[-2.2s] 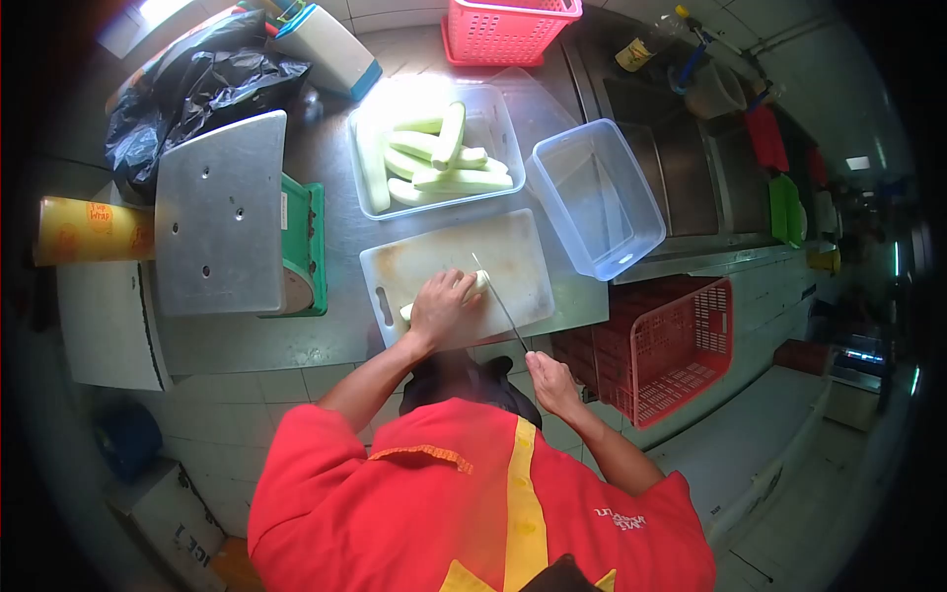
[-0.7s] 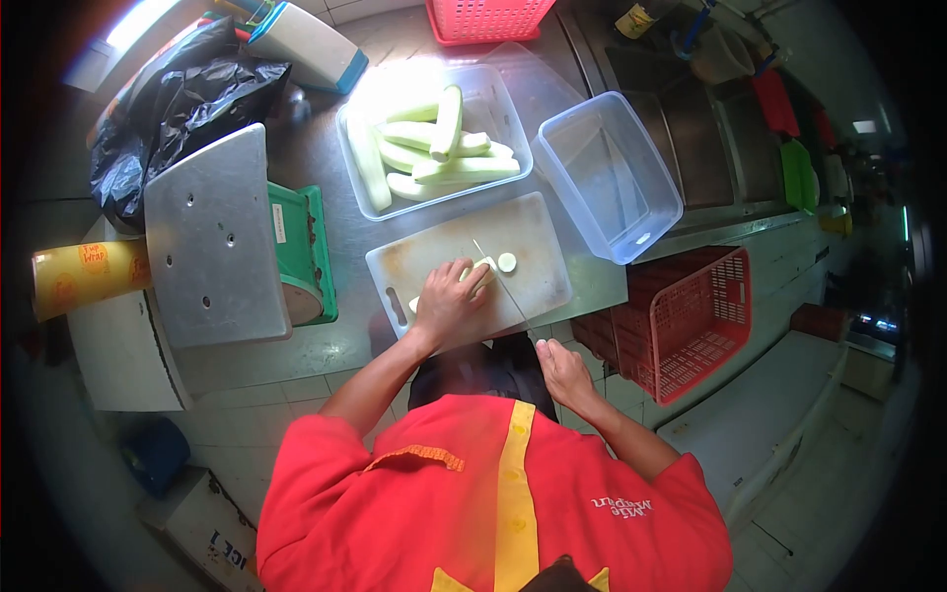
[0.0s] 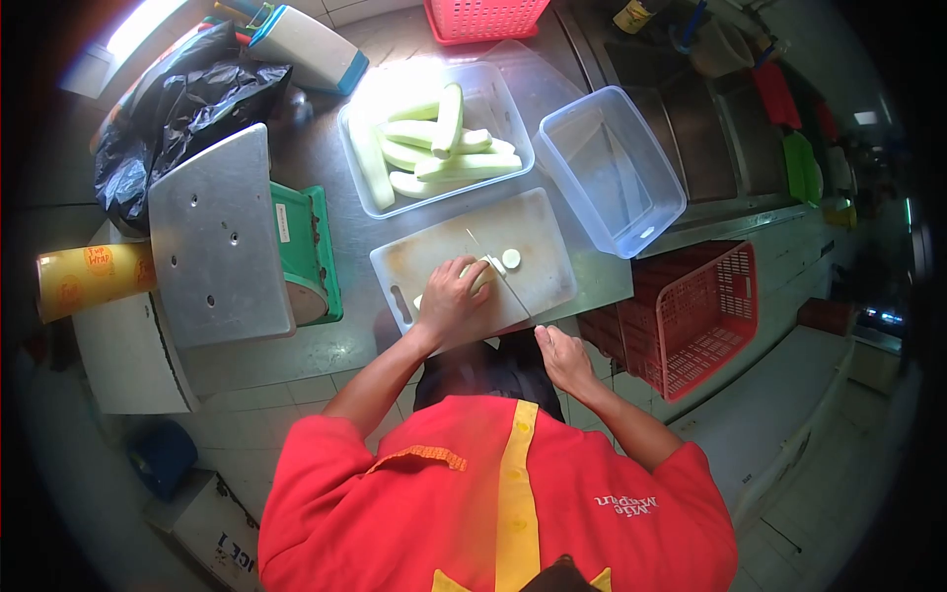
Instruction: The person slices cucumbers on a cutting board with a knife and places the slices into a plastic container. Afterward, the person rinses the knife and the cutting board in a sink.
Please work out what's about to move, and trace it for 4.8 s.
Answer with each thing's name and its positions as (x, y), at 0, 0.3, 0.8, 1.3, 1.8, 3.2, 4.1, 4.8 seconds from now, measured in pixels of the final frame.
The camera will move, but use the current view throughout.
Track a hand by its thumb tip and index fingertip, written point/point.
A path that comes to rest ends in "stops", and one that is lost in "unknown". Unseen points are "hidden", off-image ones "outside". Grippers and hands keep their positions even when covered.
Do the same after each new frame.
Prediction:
white-handled kitchen knife: (509, 289) (513, 297) (496, 268) (509, 300) (496, 266) (497, 296) (496, 302) (468, 259)
left hand: (483, 283)/(484, 261) (483, 283)/(483, 261) (480, 288)/(482, 261) (476, 289)/(477, 263) (476, 287)/(474, 264) (470, 291)/(468, 268) stops
right hand: (538, 324)/(547, 341) (541, 334)/(550, 351) (522, 299)/(529, 317) (535, 334)/(544, 351) (519, 299)/(523, 317) (524, 329)/(534, 346) (521, 331)/(532, 347) (495, 284)/(506, 310)

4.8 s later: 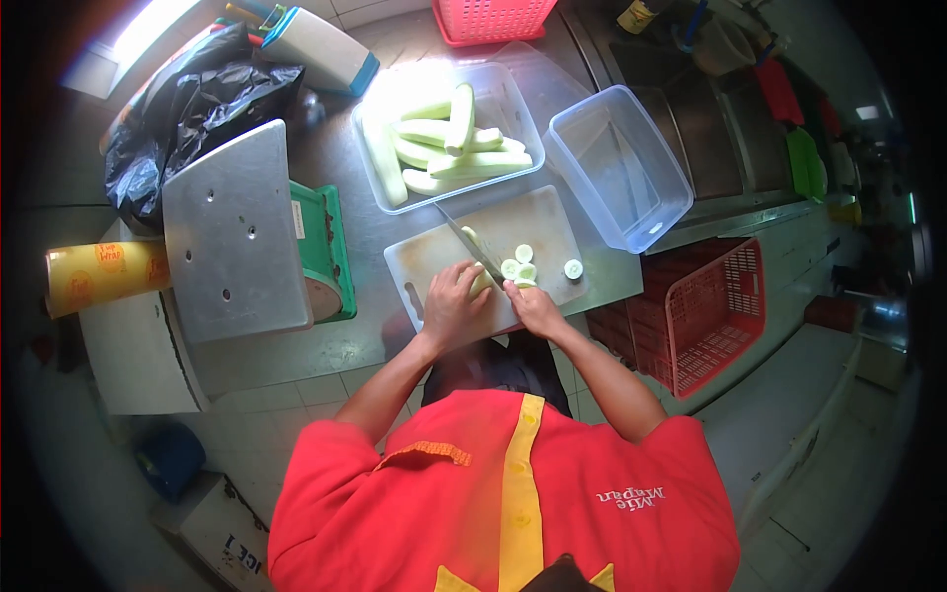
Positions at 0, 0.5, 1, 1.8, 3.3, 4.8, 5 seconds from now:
white-handled kitchen knife: (481, 256) (498, 280) (505, 298) (503, 297) (486, 273) (489, 289) (491, 295)
round cucumber slice: (469, 235) (455, 211) stops
left hand: (483, 286)/(479, 265) (478, 288)/(472, 266) (478, 288)/(473, 268) (474, 289)/(467, 266) (468, 294)/(463, 268) (462, 290)/(454, 270) (462, 291)/(455, 270)
right hand: (508, 280)/(519, 306) (528, 306)/(537, 327) (532, 325)/(543, 342) (532, 327)/(546, 344) (513, 299)/(520, 325) (519, 317)/(533, 334) (520, 321)/(535, 338)

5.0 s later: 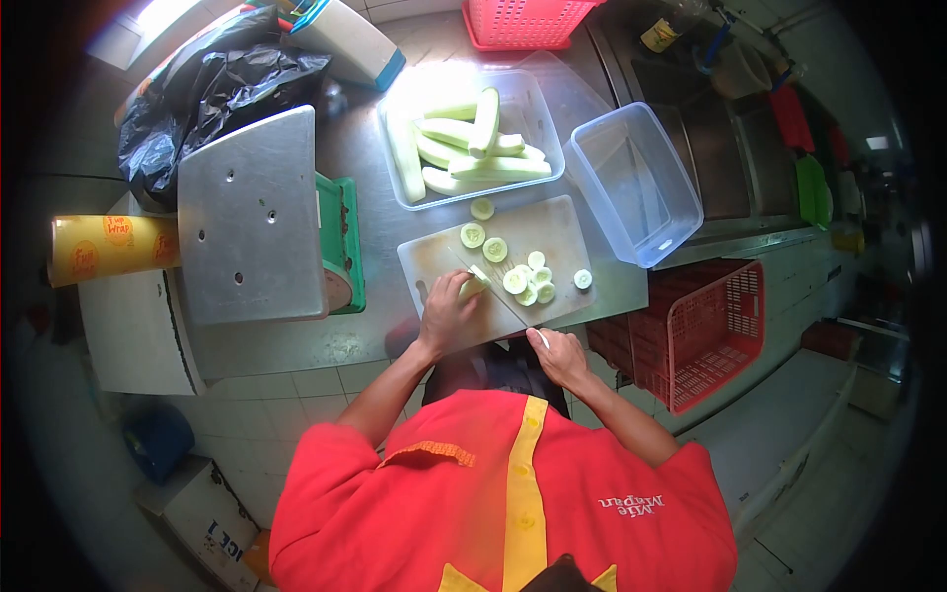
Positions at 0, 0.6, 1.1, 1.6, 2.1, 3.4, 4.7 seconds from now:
white-handled kitchen knife: (502, 299) (493, 282) (496, 298) (493, 283) (492, 299) (490, 301) (473, 296)
left hand: (473, 293)/(469, 272) (467, 297)/(464, 275) (467, 297)/(463, 275) (464, 299)/(460, 276) (463, 299)/(458, 277) (460, 300)/(456, 282) (456, 300)/(451, 286)
right hand: (529, 326)/(542, 344) (521, 307)/(534, 332) (523, 323)/(533, 343) (521, 309)/(532, 337) (522, 326)/(535, 346) (519, 325)/(535, 347) (500, 316)/(518, 337)

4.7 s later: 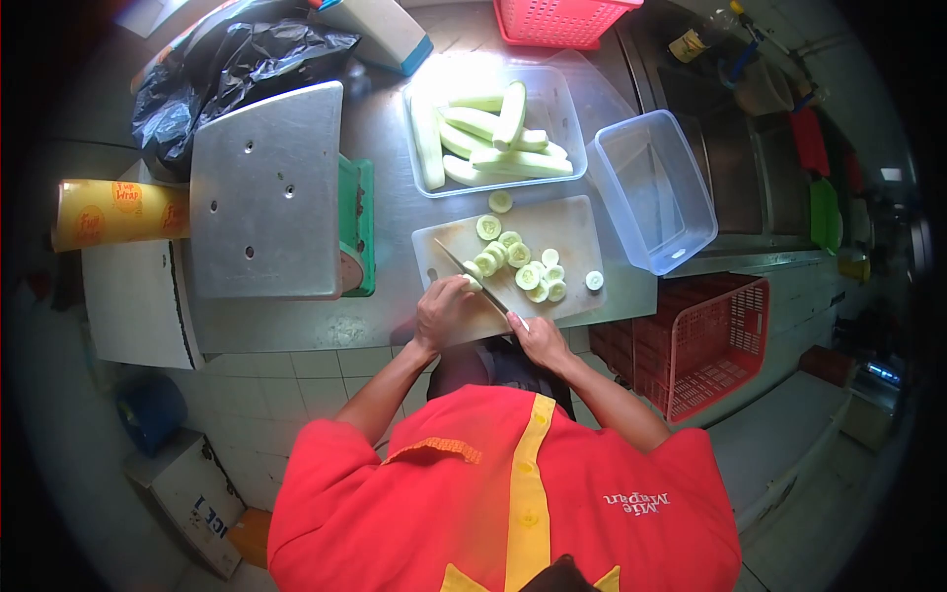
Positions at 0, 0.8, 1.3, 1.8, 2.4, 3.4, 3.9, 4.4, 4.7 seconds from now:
white-handled kitchen knife: (484, 289) (496, 306) (476, 292) (509, 301) (577, 261) (593, 241) stops
cucumber end piece: (550, 258) (550, 258) (550, 258) (550, 258) (550, 258) (559, 251) (563, 248) (566, 239) (566, 239)
handful of cucumber slices: (540, 283) (540, 283) (540, 283) (540, 283) (540, 283) (540, 283) (540, 283) (540, 283) (519, 271)
left hand: (468, 291)/(464, 277) (463, 293)/(459, 280) (463, 292)/(461, 279) (460, 281)/(456, 267) (504, 290)/(490, 232) (520, 285)/(529, 234) (521, 279)/(517, 225) (513, 290)/(515, 227) (509, 283)/(519, 228)
right hand: (511, 310)/(525, 333) (528, 331)/(540, 352) (503, 317)/(519, 341) (538, 313)/(557, 344) (580, 292)/(591, 300) (564, 263)/(548, 242) (565, 248)/(573, 241) (540, 308)/(571, 261) (510, 293)/(523, 239)

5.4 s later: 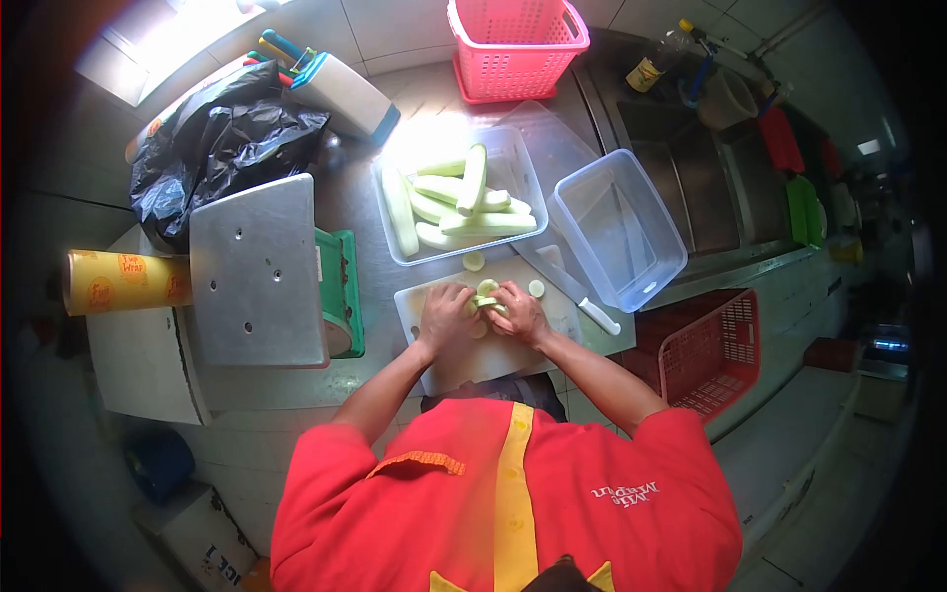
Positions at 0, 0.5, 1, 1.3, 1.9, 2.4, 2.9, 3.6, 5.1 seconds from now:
handful of cucumber slices: (487, 300) (607, 232) (615, 221) stops
handful of cucumber slices: (471, 306) (486, 303) (481, 305) (476, 315) (479, 318) (477, 314) (469, 317) (464, 325) (616, 240)
left hand: (477, 309)/(472, 290) (474, 320)/(472, 296) (471, 325)/(472, 298) (468, 330)/(468, 308) (473, 329)/(471, 305) (471, 330)/(467, 299) (454, 351)/(448, 308) (461, 340)/(451, 312) (488, 279)/(481, 255)
right hand: (489, 313)/(490, 293) (593, 234)/(612, 217) (491, 332)/(488, 291) (490, 320)/(483, 290) (584, 248)/(599, 219) (515, 318)/(520, 301) (505, 324)/(500, 279) (462, 332)/(458, 311) (600, 237)/(611, 218)

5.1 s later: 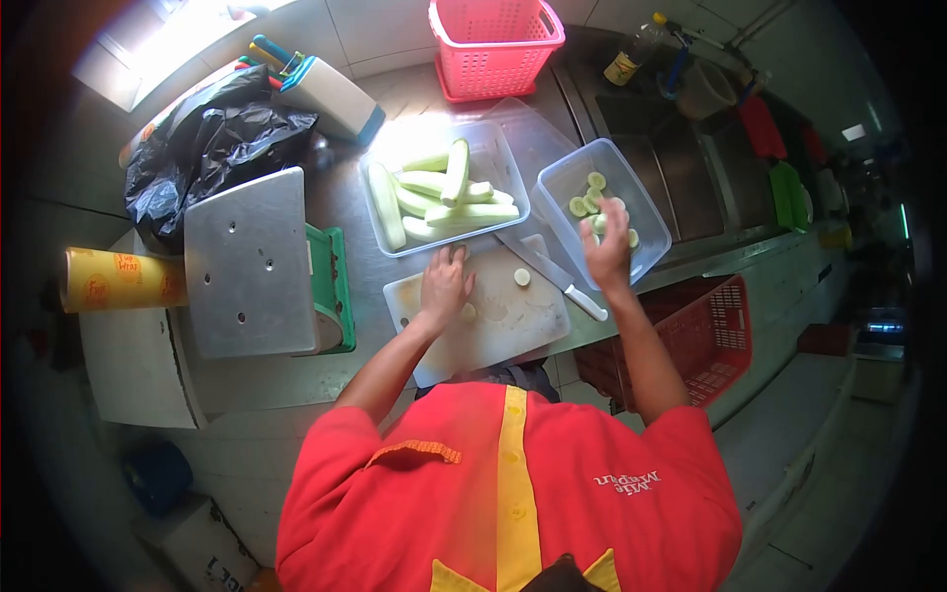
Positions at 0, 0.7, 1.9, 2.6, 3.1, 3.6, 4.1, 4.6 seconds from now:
white-handled kitchen knife: (553, 272) (553, 272) (554, 277) (518, 313) (539, 306) (515, 324) (532, 327) (543, 312)
peeled cucumber: (468, 312) (468, 312) (468, 312) (491, 283) (510, 274) stops
peeled cucumber: (386, 207) (386, 207) (386, 207) (416, 224) (457, 310) (453, 324) (450, 306) (412, 215)
handful of cucumber slices: (598, 226) (623, 236) stops
left hand: (474, 269)/(466, 245) (505, 278)/(495, 259) (396, 190)/(367, 163) (434, 223)/(416, 190) (489, 303)/(482, 276) (475, 326)/(466, 300) (447, 322)/(435, 296) (398, 190)/(387, 191)
right hand: (581, 220)/(591, 203) (506, 252)/(496, 252) (571, 304)/(576, 287) (536, 327)/(544, 331) (550, 333)/(554, 337) (535, 355)/(539, 343) (543, 348)/(548, 336) (557, 345)/(562, 334)

